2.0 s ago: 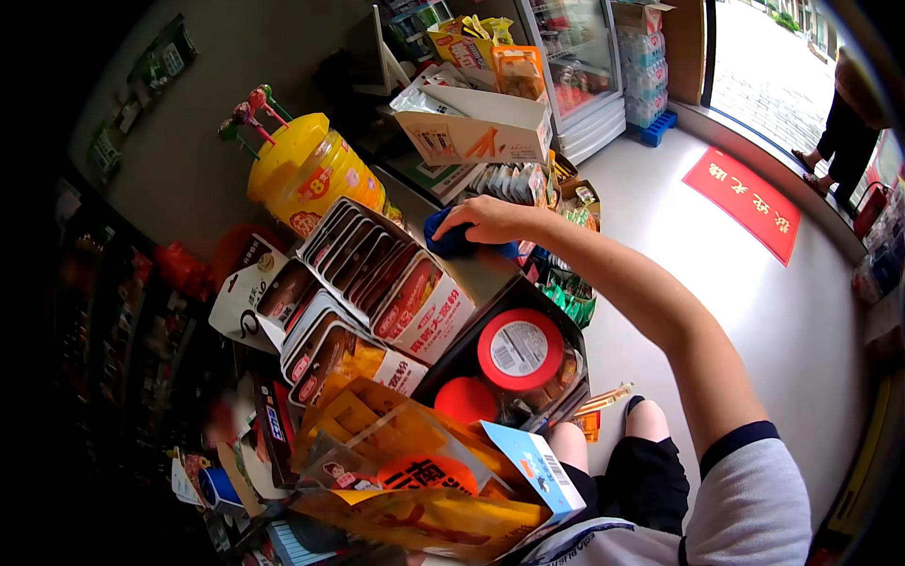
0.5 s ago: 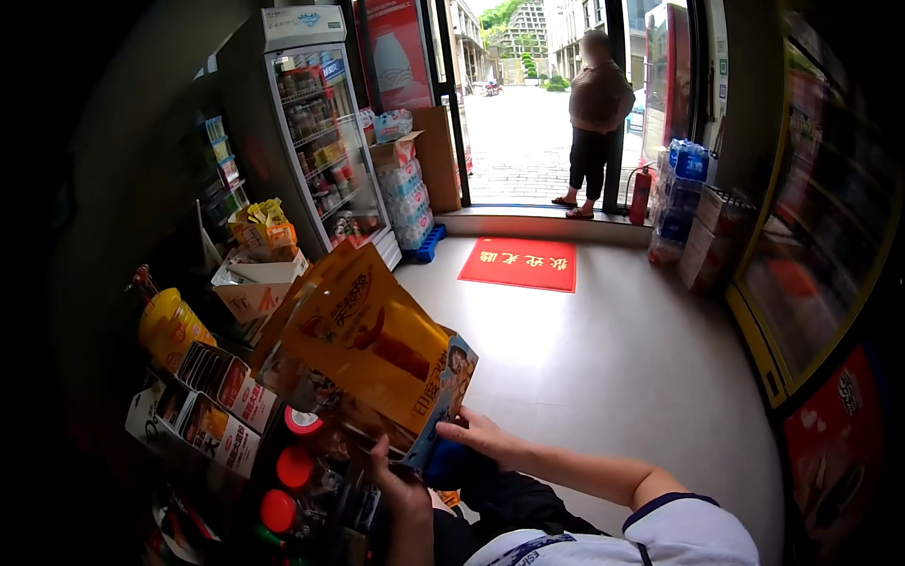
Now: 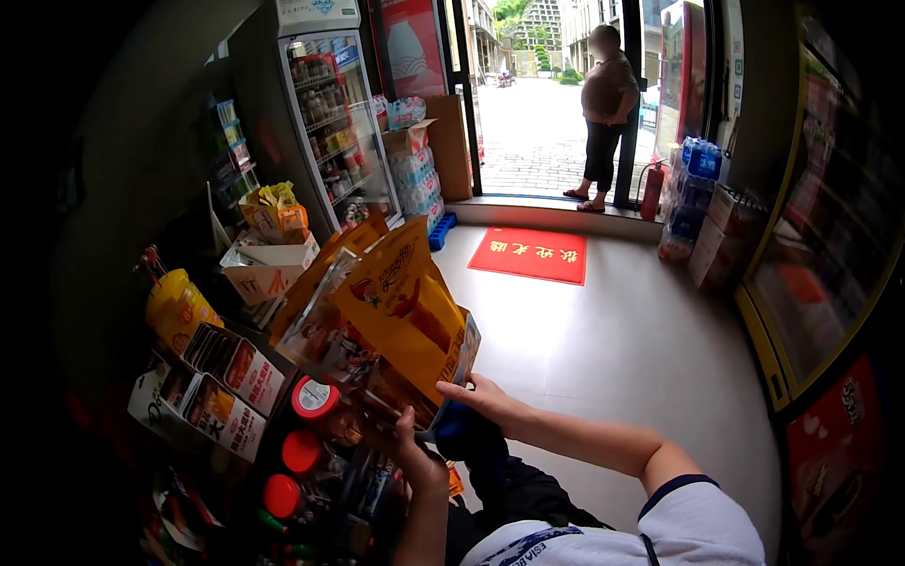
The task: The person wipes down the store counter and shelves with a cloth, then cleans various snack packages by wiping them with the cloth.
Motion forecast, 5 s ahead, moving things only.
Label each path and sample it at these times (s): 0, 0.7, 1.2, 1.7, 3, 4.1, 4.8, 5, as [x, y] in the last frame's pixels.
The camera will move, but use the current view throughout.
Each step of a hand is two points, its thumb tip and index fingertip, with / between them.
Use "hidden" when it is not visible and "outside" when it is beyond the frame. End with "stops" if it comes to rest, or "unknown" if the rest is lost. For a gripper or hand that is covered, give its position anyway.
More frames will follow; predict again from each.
blue cloth: [467, 432] [468, 432] [496, 450] [481, 469] [473, 496] [431, 507] stops
display box of yellow snack packets: [389, 323] [376, 329] [406, 362] [373, 428] [346, 465] [352, 483] stops
left hand: [408, 413]/[367, 398] [408, 409]/[360, 397] [425, 438]/[382, 418] [385, 505]/[350, 477] [347, 535]/[351, 515] [367, 541]/[369, 534] [366, 527]/[370, 520] [371, 531]/[374, 526]
right hand: [438, 383]/[444, 386] [445, 389]/[452, 376] [475, 411]/[480, 392] [455, 450]/[452, 424] [439, 489]/[426, 457] [418, 501]/[406, 465] [420, 493]/[417, 463] [416, 494]/[415, 462]

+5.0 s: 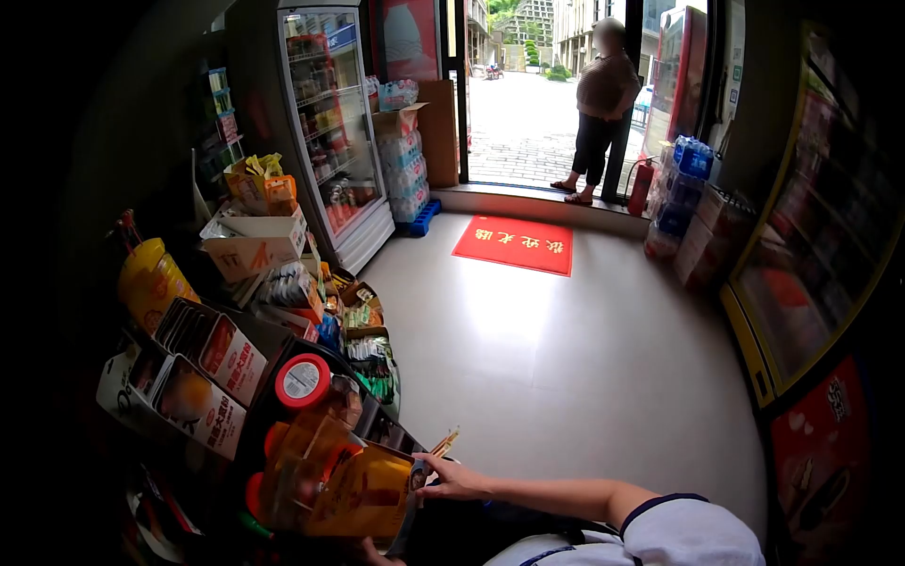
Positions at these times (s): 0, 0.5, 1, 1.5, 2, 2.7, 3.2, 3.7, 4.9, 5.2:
blue cloth: [436, 504] [429, 497] [439, 498] [427, 466] [359, 493] [394, 458] [364, 400] [360, 512] [384, 391] [469, 441]
display box of yellow snack packets: [346, 481] [350, 478] [352, 483] [350, 489] [329, 474] [336, 484] [334, 480] [353, 493] [341, 484] [341, 484]
left hand: [364, 533]/[366, 526] [365, 527]/[350, 522] [372, 528]/[356, 524] [374, 530]/[333, 535] [358, 515]/[325, 517] [356, 524]/[319, 540] [377, 503]/[307, 522] [373, 496]/[308, 512] [360, 510]/[329, 507] [354, 514]/[346, 513]
right hand: [417, 492]/[412, 456] [417, 493]/[414, 457] [422, 490]/[418, 456] [425, 453]/[416, 439] [383, 520]/[354, 500] [419, 468]/[390, 443] [372, 401]/[355, 377] [379, 504]/[344, 507] [393, 392]/[387, 356] [489, 462]/[495, 413]

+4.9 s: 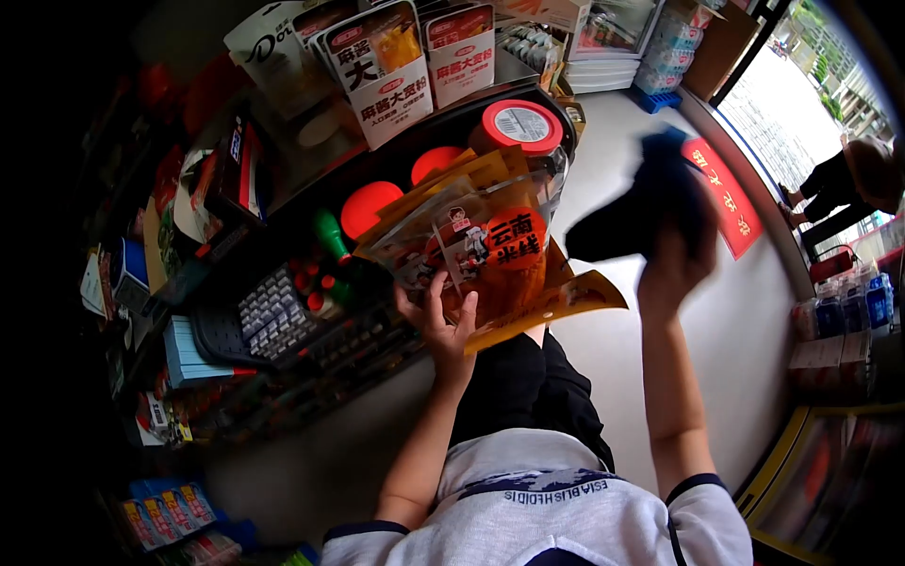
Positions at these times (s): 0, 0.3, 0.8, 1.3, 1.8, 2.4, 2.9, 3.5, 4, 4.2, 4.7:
blue cloth: [651, 205] [697, 330] [565, 227] [530, 293] [461, 183] [552, 246] [545, 248] [539, 246] [531, 248] stops
display box of yellow snack packets: [481, 255] [480, 255] [482, 255] [485, 279] [479, 255] [488, 273] stops
left hand: [473, 294]/[446, 270] [463, 294]/[458, 288] [462, 320]/[463, 318] [501, 321]/[462, 267] [464, 305]/[473, 278] [487, 296]/[471, 273] [488, 290]/[434, 244] [468, 288]/[440, 253] [446, 263]/[425, 236] stops
right hand: [659, 215]/[688, 179] [700, 367]/[742, 328] [580, 230]/[565, 205] [554, 284]/[517, 272] [490, 210]/[464, 199] [594, 260]/[556, 247] [591, 262]/[553, 247] [580, 256]/[545, 238] [558, 252]/[510, 206] [554, 248]/[510, 198] [553, 248]/[512, 196]

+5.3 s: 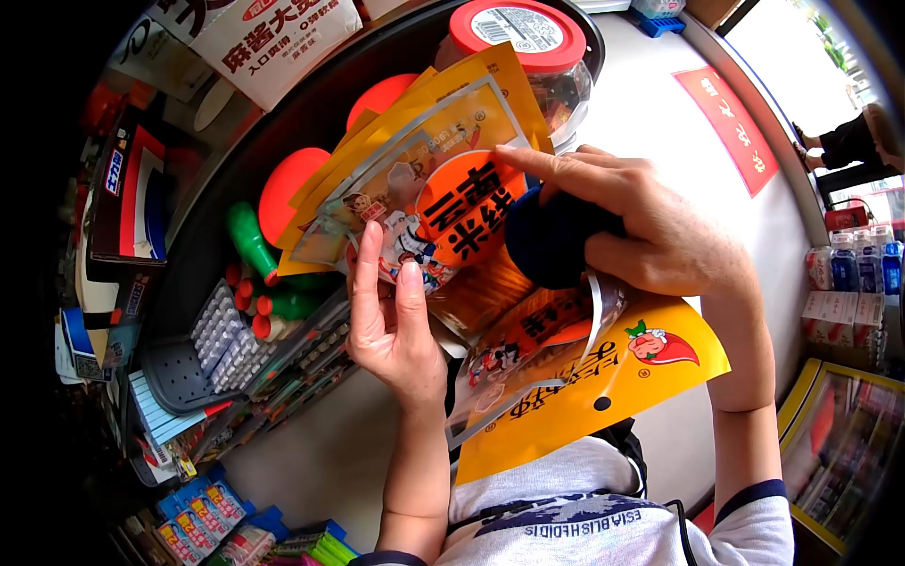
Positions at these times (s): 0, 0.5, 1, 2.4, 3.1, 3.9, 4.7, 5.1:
blue cloth: [554, 238] [552, 236] [445, 272] [279, 292] [519, 265] [357, 219] [535, 227] [493, 54]
display box of yellow snack packets: [484, 269] [484, 265] [489, 284] [503, 320] [462, 263] [477, 267] [469, 249] [471, 264]
left hand: [409, 268]/[367, 227] [407, 264]/[362, 228] [412, 266]/[370, 226] [511, 379]/[502, 361] [481, 354]/[384, 321] [501, 379]/[477, 356] [469, 354]/[416, 318] [474, 374]/[394, 304]
right hand: [593, 240]/[516, 150] [593, 242]/[519, 150] [516, 304]/[435, 289] [379, 302]/[279, 301] [530, 275]/[527, 256] [434, 219]/[375, 227] [569, 222]/[539, 219] [608, 88]/outside

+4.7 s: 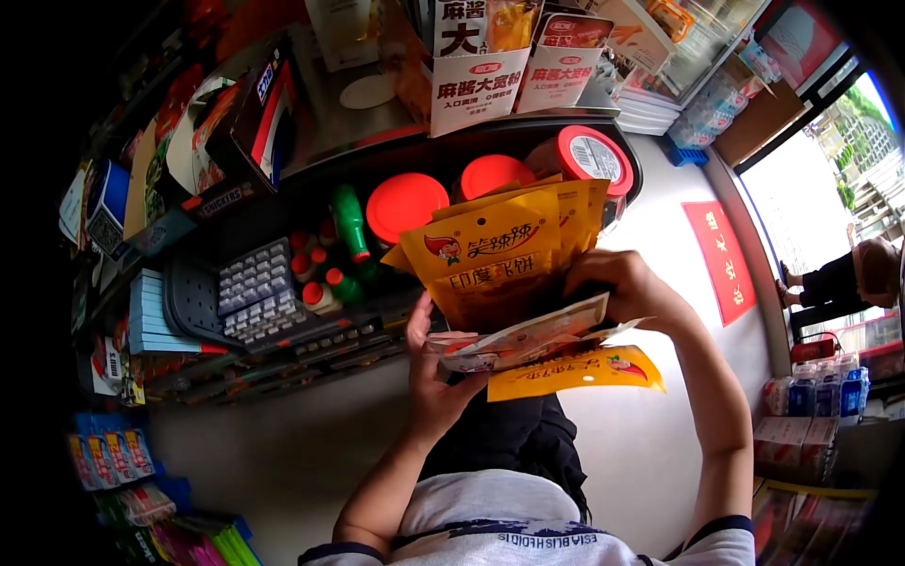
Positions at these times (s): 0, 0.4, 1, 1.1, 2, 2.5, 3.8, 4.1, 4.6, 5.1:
blue cloth: [568, 293] [612, 196] [539, 297] [549, 290] [631, 169] [543, 263] [523, 213] [550, 290] [598, 247] [592, 191]
display box of yellow snack packets: [520, 294] [527, 302] [533, 312] [531, 302] [530, 292] [525, 306] [536, 316] [531, 320] [520, 295] [531, 308]
left hand: [493, 371]/[466, 331] [505, 378]/[462, 313] [509, 377]/[491, 350] [507, 367]/[489, 318] [507, 365]/[504, 339] [507, 368]/[503, 339] [512, 389]/[525, 356] [512, 394]/[517, 355] [491, 358]/[436, 297] [496, 364]/[486, 327]
right hand: [590, 296]/[573, 289] [650, 227]/[642, 171] [574, 307]/[547, 301] [582, 307]/[554, 302] [640, 205]/[654, 164] [570, 299]/[541, 279] [524, 276]/[491, 276] [561, 299]/[528, 305] [630, 246]/[595, 222] [635, 207]/[616, 157]

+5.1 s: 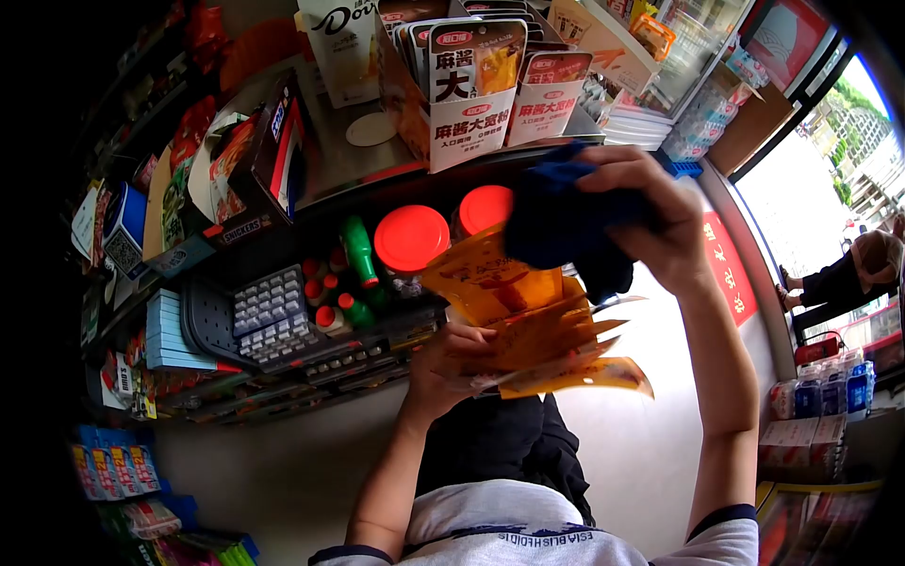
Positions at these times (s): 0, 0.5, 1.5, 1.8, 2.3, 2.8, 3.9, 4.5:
blue cloth: [568, 219] [505, 292] [472, 273] [516, 294] [612, 276] [602, 273] [519, 286] [644, 311]
display box of yellow snack packets: [526, 325] [527, 329] [538, 345] [527, 328] [524, 320] [522, 314] [521, 331] [532, 331]
left hand: [496, 378]/[485, 344] [492, 383]/[478, 355] [503, 388]/[501, 359] [491, 386]/[481, 347] [492, 375]/[476, 335] [490, 372]/[470, 318] [490, 382]/[496, 344] [496, 383]/[497, 345]
right hand: [609, 230]/[587, 189] [547, 290]/[527, 294] [511, 275]/[484, 272] [559, 297]/[543, 299] [651, 260]/[613, 234] [628, 257]/[591, 225] [562, 307]/[529, 299] [661, 304]/[664, 311]

